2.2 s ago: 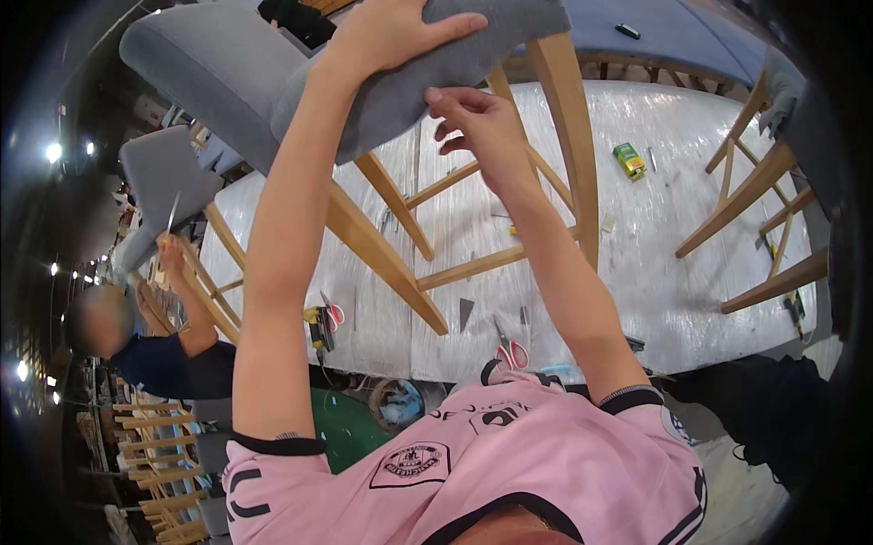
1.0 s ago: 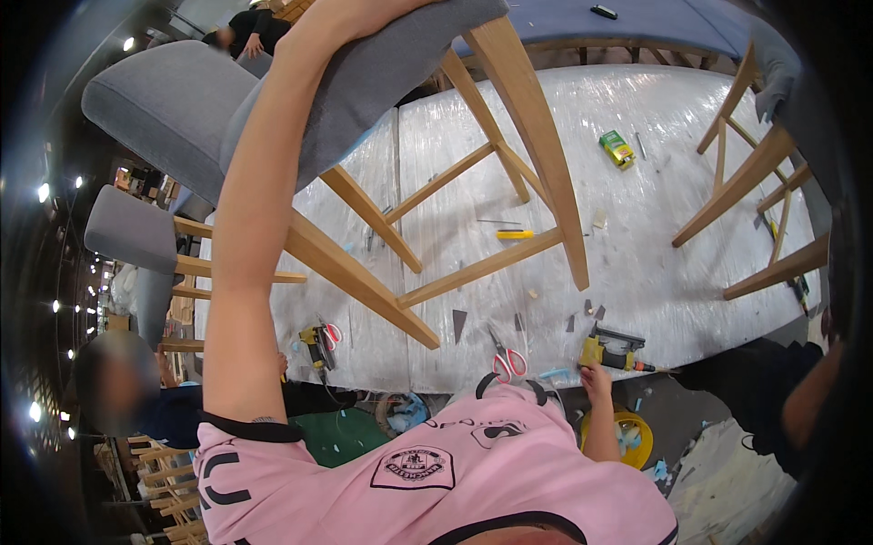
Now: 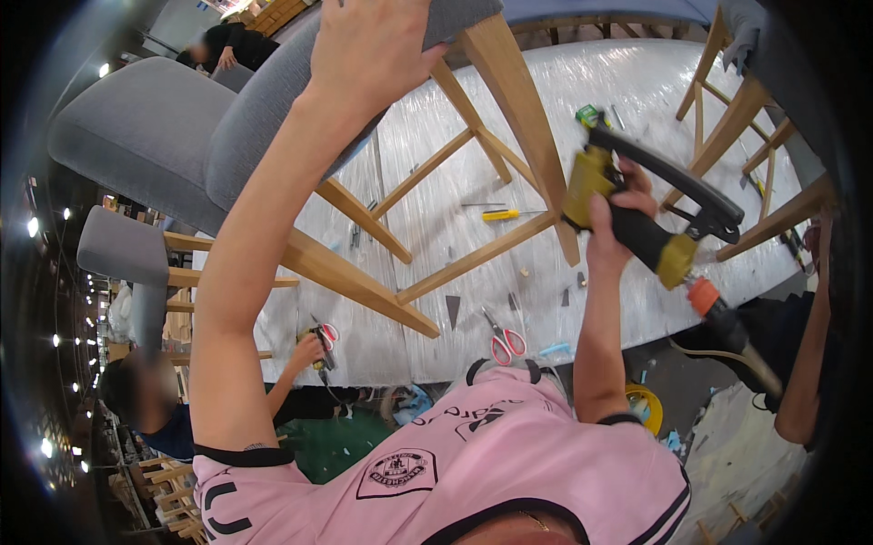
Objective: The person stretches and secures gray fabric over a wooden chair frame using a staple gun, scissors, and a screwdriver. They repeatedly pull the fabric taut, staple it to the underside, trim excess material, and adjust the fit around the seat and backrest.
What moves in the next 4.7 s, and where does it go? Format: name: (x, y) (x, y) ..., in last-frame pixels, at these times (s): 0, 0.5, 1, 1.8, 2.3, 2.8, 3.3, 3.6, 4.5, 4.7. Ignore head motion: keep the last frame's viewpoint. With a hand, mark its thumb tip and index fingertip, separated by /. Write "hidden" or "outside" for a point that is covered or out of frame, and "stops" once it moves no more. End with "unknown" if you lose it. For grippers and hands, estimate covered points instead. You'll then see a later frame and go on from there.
gray upholstered wooden chair: (341, 136) (339, 147) (332, 131) (312, 149) (312, 140) (310, 146) (313, 155) (320, 139) (297, 166) (291, 162)
yellow and black pneumatic staple gun: (641, 204) (545, 148) (540, 95) (525, 124) (533, 101) (547, 135) (507, 156) (514, 133) (508, 161) (477, 171)
left hand: (438, 43)/outside (452, 65)/outside (434, 1)/outside (405, 51)/outside outside (411, 60)/outside (387, 62)/outside (395, 41)/outside (369, 83)/(364, 4) (354, 81)/(359, 6)
right hand: (590, 198)/(619, 194) (495, 167)/(508, 152) (480, 121)/(484, 107) (464, 141)/(477, 120) (474, 122)/(472, 104) (469, 139)/(470, 119) (462, 170)/(459, 151) (461, 159)/(460, 133) (435, 170)/(429, 134) (422, 190)/(420, 156)

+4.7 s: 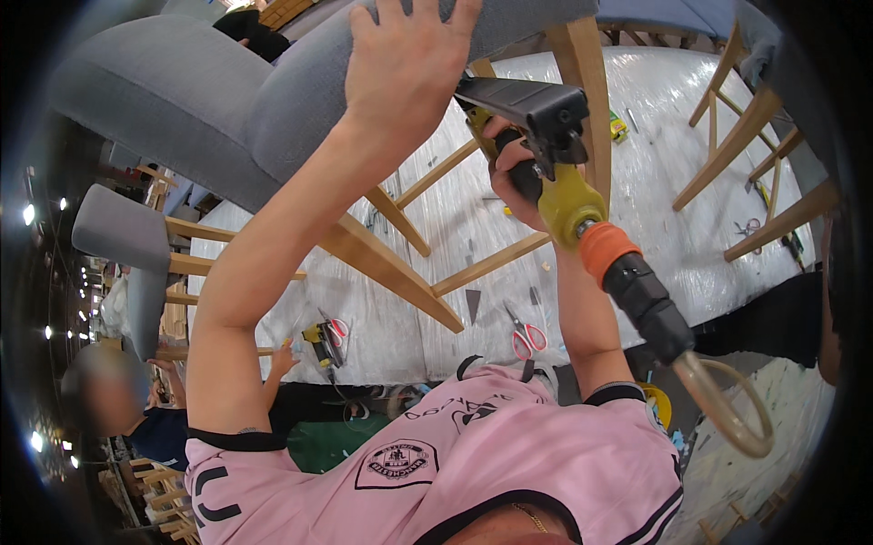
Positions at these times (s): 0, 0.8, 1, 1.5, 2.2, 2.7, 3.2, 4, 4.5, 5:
gray upholstered wooden chair: (362, 116) (336, 112) (345, 110) (348, 110) (339, 126) (330, 129) (329, 113) (328, 115) (317, 110) (323, 122)
yellow and black pneumatic staple gun: (539, 153) (543, 132) (527, 136) (536, 140) (524, 159) (498, 162) (504, 127) (470, 159) (472, 155) (482, 178)
left hand: (441, 43)/outside (415, 57)/outside (415, 65)/outside (420, 51)/outside (402, 74)/outside (376, 76)/(381, 2) (383, 77)/outside (363, 86)/(342, 3) (356, 97)/(314, 15) (335, 101)/(338, 28)
right hand: (500, 161)/(503, 126) (476, 138)/(476, 127) (463, 154)/(477, 136) (477, 158)/(479, 143) (459, 157)/(451, 139) (448, 185)/(451, 147) (439, 154)/(445, 148) (427, 169)/(425, 129) (413, 172)/(402, 155) (412, 200)/(416, 204)

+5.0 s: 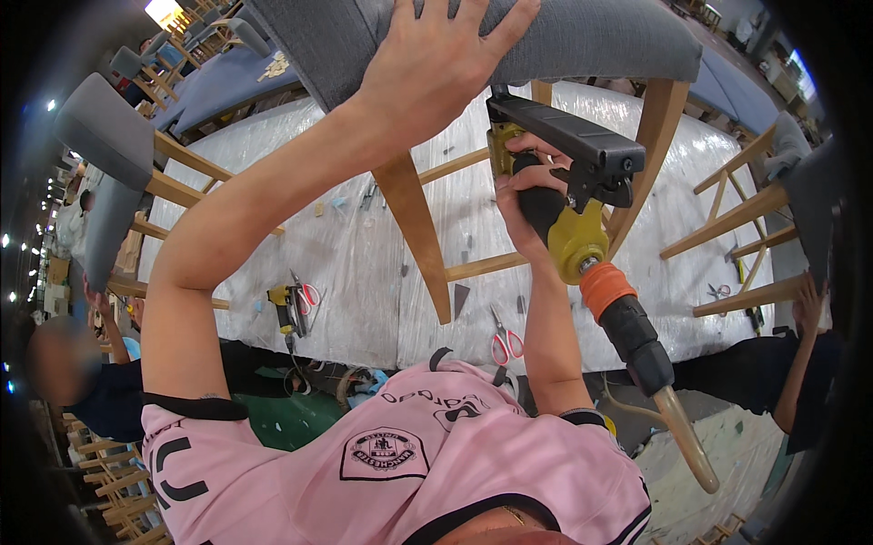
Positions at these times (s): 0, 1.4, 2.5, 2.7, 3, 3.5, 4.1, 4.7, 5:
gray upholstered wooden chair: (457, 68) (457, 79) (491, 67) (510, 74) (533, 175) (551, 136) (568, 90) (443, 86) (388, 85)
yellow and black pneumatic staple gun: (559, 184) (520, 205) (613, 343) (611, 334) (589, 335) stops
left hand: (474, 55)/outside (439, 68)/outside outside outside unknown
right hand: (496, 182)/(509, 188) (468, 199)/(484, 192) (597, 329)/(600, 327) (596, 323)/(591, 323) (573, 337)/(568, 347) (651, 229)/(632, 231) (722, 164)/(704, 147) (524, 108)/(520, 67) (547, 54)/(563, 21)

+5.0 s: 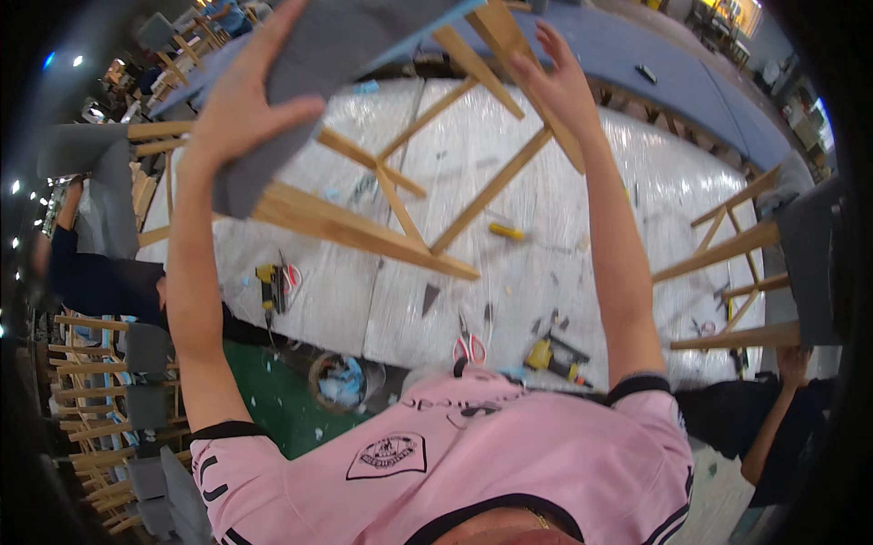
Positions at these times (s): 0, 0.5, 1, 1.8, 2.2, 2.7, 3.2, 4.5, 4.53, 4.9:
gray upholstered wooden chair: (362, 89) (391, 130) (530, 114) (457, 157) (449, 158) (435, 122) (452, 149) stops
red and white scissors: (467, 345) (467, 345) (467, 345) (467, 345) (467, 345) (464, 343) (473, 342) (553, 299) (555, 300) (557, 307)
left hand: (317, 89)/(308, 3) outside outside (343, 87)/(355, 69) (339, 89)/(355, 72) (333, 95)/(346, 75) (462, 238)/(466, 215) (519, 207)/(496, 182) (523, 211)/(504, 180) (409, 189)/(436, 162)
right hand: (508, 63)/(535, 32) (514, 97)/(534, 86) (597, 210)/(611, 210) (587, 278)/(587, 256) (504, 253)/(480, 277) (465, 343)/(479, 335) (468, 351)/(485, 337) (531, 304)/(530, 269) (534, 304)/(532, 270) (536, 315)/(531, 283)

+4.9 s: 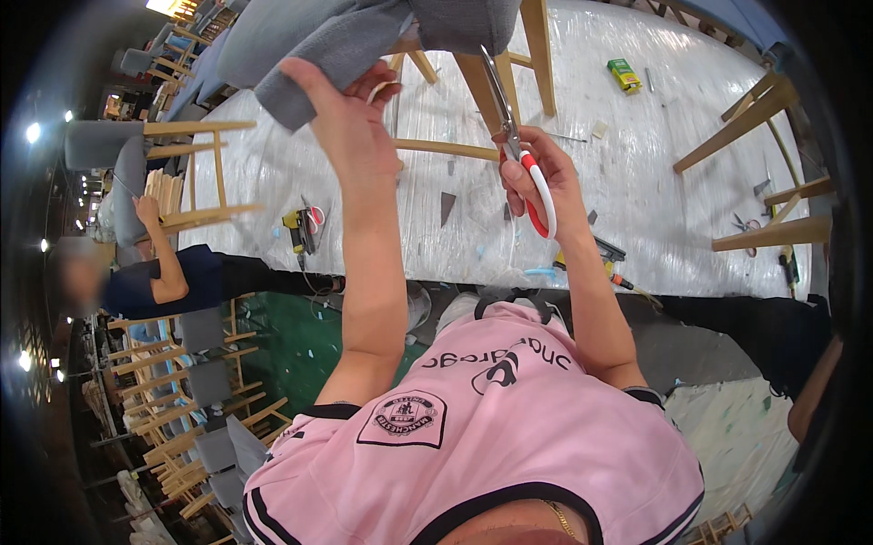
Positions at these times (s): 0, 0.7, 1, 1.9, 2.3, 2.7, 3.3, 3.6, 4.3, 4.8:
red and white scissors: (518, 150) (517, 151) (510, 151) (452, 118) (434, 111) (438, 118) (532, 200) (546, 225) (468, 177) (457, 163)
left hand: (302, 61)/(350, 44) (470, 38)/(429, 37) (415, 8)/(386, 17) (408, 15)/(418, 48) (409, 26)/(418, 50) (416, 33)/(422, 57) (381, 121)/(415, 91) (494, 72)/(512, 81) (492, 97)/(517, 85) (521, 110)/(542, 104)
right hand: (498, 163)/(495, 138) (500, 165)/(491, 144) (487, 161)/(484, 136) (458, 104)/(436, 119) (439, 92)/(421, 110) (437, 112)/(436, 123) (536, 195)/(519, 196) (547, 222)/(535, 221) (460, 172)/(506, 138) (463, 150)/(492, 133)

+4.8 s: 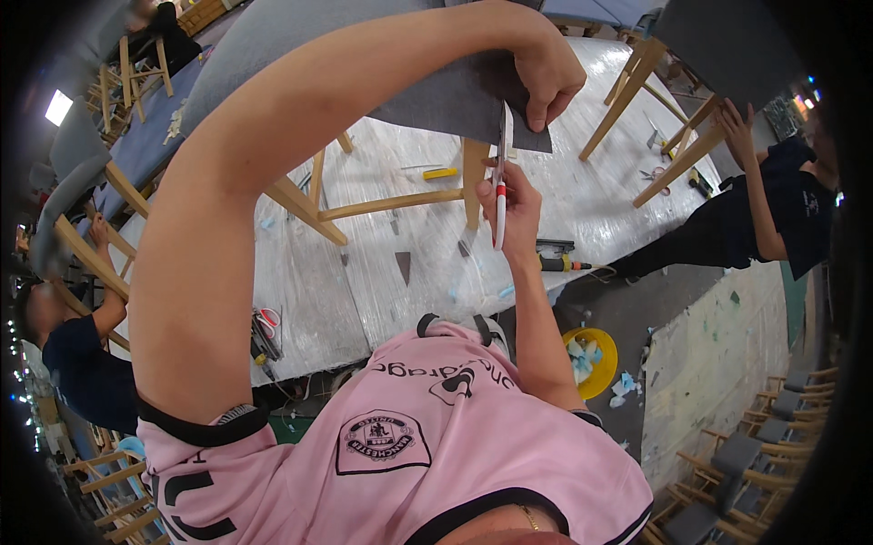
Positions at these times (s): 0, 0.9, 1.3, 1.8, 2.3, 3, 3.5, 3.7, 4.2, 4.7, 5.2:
red and white scissors: (502, 180) (507, 172) (476, 192) (536, 272) (598, 323) (462, 186) (455, 180) (456, 177) (463, 157) (468, 160) (460, 250)
small gray fabric scrap: hidden hidden (530, 174) (575, 233) hidden hidden hidden hidden hidden hidden hidden
left hand: (530, 130)/(533, 124) (530, 140)/(530, 136) (520, 150)/(520, 149) (560, 223)/(572, 220) (528, 188)/(545, 150) (454, 56)/(458, 36) (451, 47)/(452, 37) (453, 50)/(456, 37) (453, 52)/(452, 36) (453, 54)/(456, 39) (490, 82)/(497, 72)
right hand: (473, 179)/(483, 162) (486, 141)/(477, 159) (467, 152)/(456, 158) (541, 251)/(526, 243) (608, 312)/(604, 313) (440, 189)/(470, 158) (427, 181)/(454, 152) (428, 178)/(454, 147) (432, 160)/(456, 146) (440, 155)/(463, 133) (443, 254)/(455, 243)

